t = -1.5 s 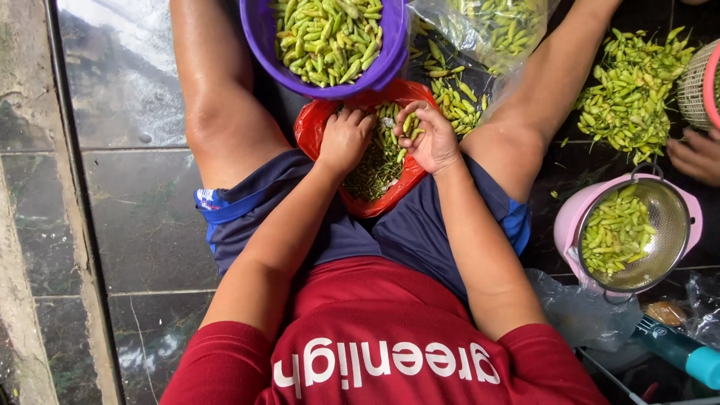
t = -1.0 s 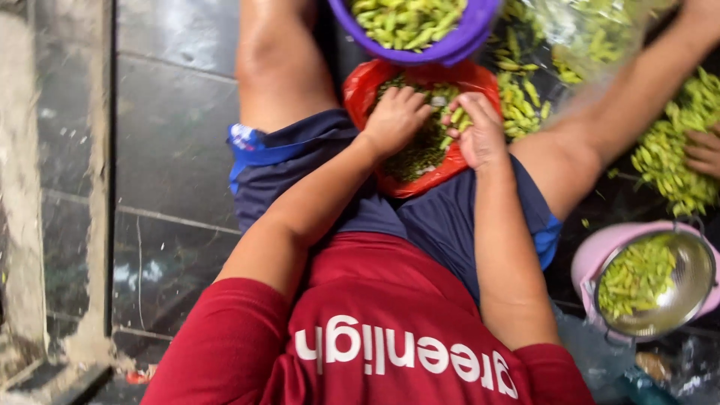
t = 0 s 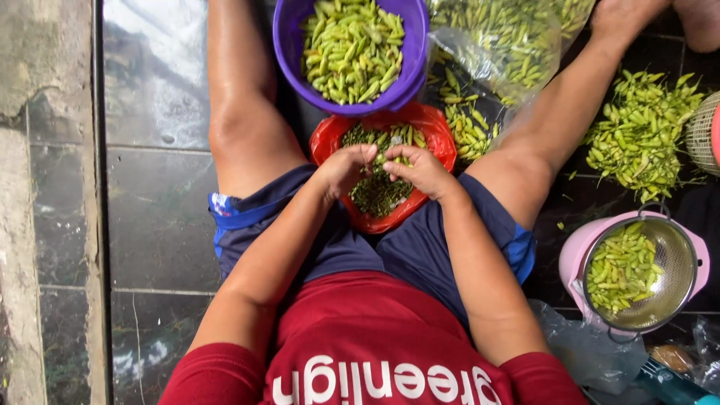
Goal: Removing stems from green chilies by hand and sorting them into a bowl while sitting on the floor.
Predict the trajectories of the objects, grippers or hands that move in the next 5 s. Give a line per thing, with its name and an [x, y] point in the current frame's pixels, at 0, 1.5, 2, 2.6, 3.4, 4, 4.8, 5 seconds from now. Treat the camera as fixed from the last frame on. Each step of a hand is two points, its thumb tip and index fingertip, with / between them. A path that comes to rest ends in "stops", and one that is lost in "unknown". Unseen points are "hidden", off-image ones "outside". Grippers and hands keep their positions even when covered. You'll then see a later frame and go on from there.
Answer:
handful of green chilies: [396, 161] [399, 153] [426, 146] [424, 153] [417, 158] [403, 158] [419, 153] [419, 153]
left hand: [380, 148]/[377, 153] [380, 134]/[380, 138] [362, 146]/[359, 144] [376, 160]/[376, 156] [376, 159]/[373, 154] [378, 151]/[376, 155] [372, 148]/[368, 149] [377, 147]/[372, 137]
right hand: [385, 166]/[382, 157] [394, 141]/[393, 138] [430, 135]/[429, 131] [425, 131]/[417, 131] [410, 139]/[408, 136] [383, 164]/[387, 152] [415, 135]/[416, 134] [417, 134]/[413, 132]

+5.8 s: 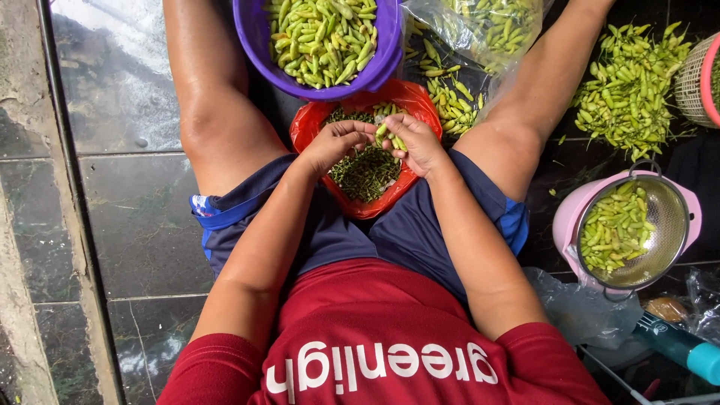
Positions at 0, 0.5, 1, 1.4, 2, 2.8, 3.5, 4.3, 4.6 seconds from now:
handful of green chilies: [393, 137] [416, 134] [393, 134] [393, 139] [411, 131] [413, 134] hidden hidden hidden
left hand: [365, 138]/[374, 130] [381, 136]/[377, 135] [367, 125]/[362, 126] [367, 125]/[366, 130] [352, 114]/[351, 122] [378, 132]/[367, 127] [374, 134]/[380, 131] [382, 139]/[383, 140] [371, 134]/[371, 138]
right hand: [388, 117]/[386, 121] [418, 104]/[409, 115] [378, 129]/[379, 127] [382, 124]/[383, 122] [406, 108]/[404, 110] [408, 111]/[408, 109] [400, 121]/[403, 106] [383, 135]/[385, 133] [375, 144]/[386, 127]

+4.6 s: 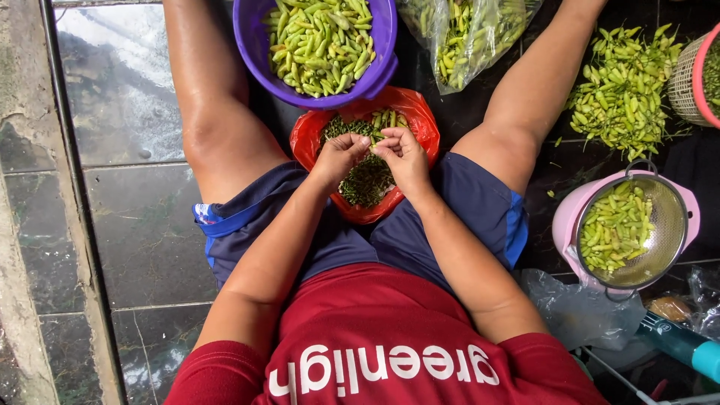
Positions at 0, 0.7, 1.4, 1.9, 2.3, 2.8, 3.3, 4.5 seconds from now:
small bunch of green chilies: [377, 143] [391, 140] [384, 141] [379, 144] [388, 133] [383, 144] [378, 154] hidden
left hand: [366, 140]/[367, 144] [353, 141]/[354, 142] [364, 147]/[367, 151] [369, 150]/[369, 150] [367, 140]/[366, 142] [356, 147]/[353, 146] [368, 147]/[364, 150] [361, 157]/[358, 154]
right hand: [371, 149]/[381, 132] [390, 139]/[385, 132] [378, 144]/[381, 138] [376, 141]/[378, 138] [389, 127]/[392, 127] [369, 152]/[372, 145] [369, 159]/[373, 151] [380, 132]/[378, 122]

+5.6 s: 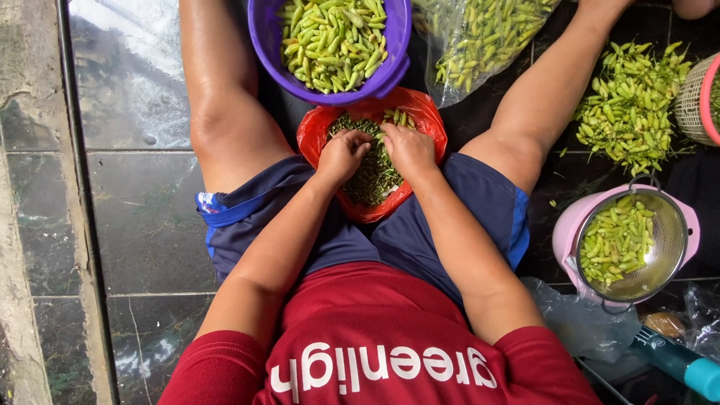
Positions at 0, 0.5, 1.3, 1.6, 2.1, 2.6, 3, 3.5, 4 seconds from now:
small bunch of green chilies: hidden hidden [400, 133] [420, 134] [399, 135] [403, 141] [397, 143] [390, 146] [413, 136]
left hand: [368, 148]/[368, 142] [370, 149]/[368, 147] [374, 139]/[377, 140] [379, 152]/[374, 143] [379, 138]/[379, 138] [382, 139]/[380, 143] [377, 153]/[374, 150] [379, 146]/[377, 144] [373, 140]/[371, 141]
right hand: [385, 138]/[386, 130] [382, 149]/[384, 142] [404, 111]/[397, 127] [422, 107]/[417, 116] [388, 132]/[388, 126] [396, 124]/[395, 127] [409, 132]/[413, 132] [388, 152]/[390, 146] [396, 135]/[401, 130]

